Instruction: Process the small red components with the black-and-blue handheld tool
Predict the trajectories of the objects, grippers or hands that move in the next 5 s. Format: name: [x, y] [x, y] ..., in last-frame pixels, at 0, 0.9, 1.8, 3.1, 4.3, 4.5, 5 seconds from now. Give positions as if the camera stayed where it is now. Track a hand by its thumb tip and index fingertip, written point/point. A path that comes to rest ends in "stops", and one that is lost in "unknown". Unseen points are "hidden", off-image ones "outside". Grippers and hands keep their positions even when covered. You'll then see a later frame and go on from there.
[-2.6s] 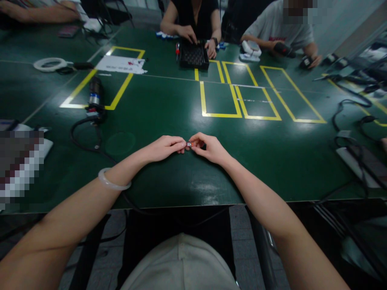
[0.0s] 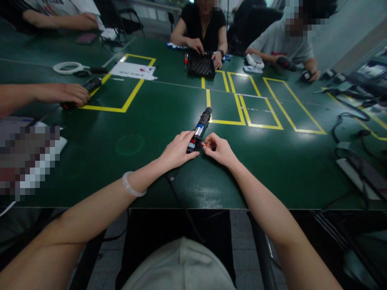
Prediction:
black-and-blue corded handheld tool: [200, 130] [202, 130] [202, 128] [123, 96] stops
small red component: [203, 145] [198, 145] [198, 141] hidden [151, 109] [187, 139] [196, 150]
left hand: [198, 153]/[197, 133] [198, 152]/[198, 133] [200, 147]/[199, 130] [125, 115]/[118, 106] [151, 112]/[152, 110] [190, 139]/[194, 133] [195, 154]/[202, 142]
right hand: [204, 149]/[206, 146] [202, 147]/[200, 146] [205, 147]/[200, 142] [208, 144]/[205, 140] [206, 145]/[202, 144] [205, 147]/[202, 144] [196, 156]/[195, 152]

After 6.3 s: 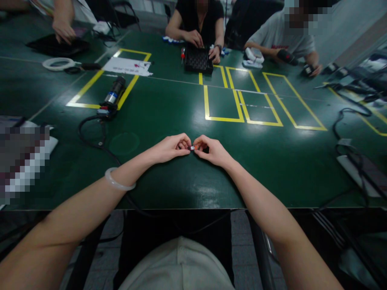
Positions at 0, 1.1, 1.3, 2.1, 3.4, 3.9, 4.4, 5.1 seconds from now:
left hand: [191, 153]/[190, 148] [192, 150]/[192, 148] [192, 149]/[192, 148] [193, 152]/[192, 150] [192, 152]/[194, 141] [193, 148]/[196, 146] [192, 145]/[192, 142] [192, 144]/[190, 146]

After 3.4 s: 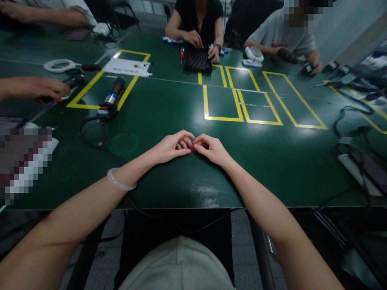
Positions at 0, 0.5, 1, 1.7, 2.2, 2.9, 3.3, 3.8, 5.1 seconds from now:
left hand: [191, 152]/[193, 141] [192, 147]/[195, 145] [191, 145]/[191, 142] [191, 143]/[189, 145] [190, 142]/[189, 148] [190, 143]/[190, 149] [191, 144]/[191, 148] [191, 148]/[189, 144] [192, 147]/[188, 149]

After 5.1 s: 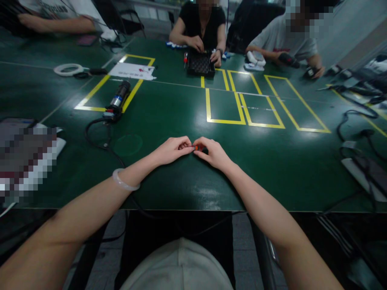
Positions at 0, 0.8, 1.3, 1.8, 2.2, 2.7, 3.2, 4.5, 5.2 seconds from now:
black-and-blue corded handheld tool: [119, 99] [119, 99] [116, 99] [132, 104] [175, 119] [192, 129] stops
left hand: [195, 149]/[190, 151] [161, 118]/[159, 117] [126, 114]/[112, 108] [142, 123]/[131, 112] [178, 140]/[172, 124] [191, 151]/[190, 133] [192, 153]/[191, 135] [192, 153]/[192, 134] [195, 149]/[192, 133]

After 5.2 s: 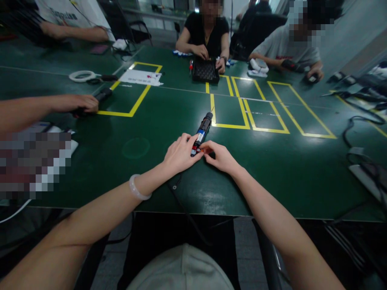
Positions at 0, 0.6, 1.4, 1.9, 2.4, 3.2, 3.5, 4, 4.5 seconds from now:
black-and-blue corded handheld tool: [202, 134] [202, 134] [130, 104] [121, 102] [118, 104] stops
small red component: [200, 151] hidden hidden hidden hidden [112, 111] [151, 110] [198, 151] [199, 153]
left hand: [201, 152]/[199, 137] [198, 152]/[199, 135] [134, 118]/[125, 110] [122, 121]/[112, 112] [122, 122]/[113, 116] [117, 115]/[111, 113] [151, 116]/[153, 112] [196, 155]/[198, 152] [198, 154]/[201, 147]
right hand: [206, 156]/[200, 151] [209, 154]/[203, 146] [212, 147]/[210, 140] [211, 148]/[208, 141] unknown

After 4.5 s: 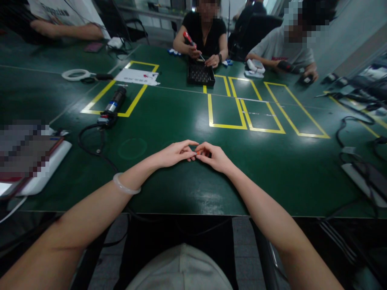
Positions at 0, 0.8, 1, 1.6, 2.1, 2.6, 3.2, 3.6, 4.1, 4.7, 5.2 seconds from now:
left hand: [195, 154]/[199, 147] [196, 155]/[195, 155] [196, 155]/[194, 155] stops

